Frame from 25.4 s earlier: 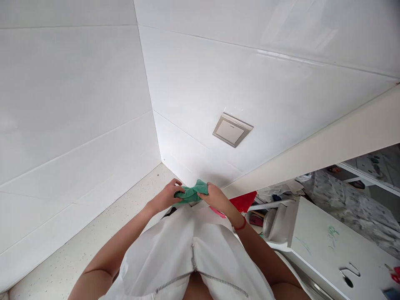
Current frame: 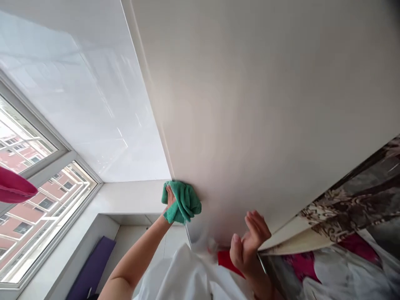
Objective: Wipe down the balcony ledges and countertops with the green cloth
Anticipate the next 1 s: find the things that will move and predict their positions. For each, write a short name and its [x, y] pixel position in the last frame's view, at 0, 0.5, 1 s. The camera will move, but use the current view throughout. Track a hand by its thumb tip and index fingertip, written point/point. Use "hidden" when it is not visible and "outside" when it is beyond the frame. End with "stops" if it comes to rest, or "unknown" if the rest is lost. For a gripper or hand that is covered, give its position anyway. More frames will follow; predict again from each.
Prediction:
green cloth: [181, 201] outside [183, 2]
left hand: [206, 197]/[196, 178] outside [222, 11]/outside
right hand: [235, 231]/[244, 215] [237, 207]/[240, 190] [195, 79]/[175, 36]

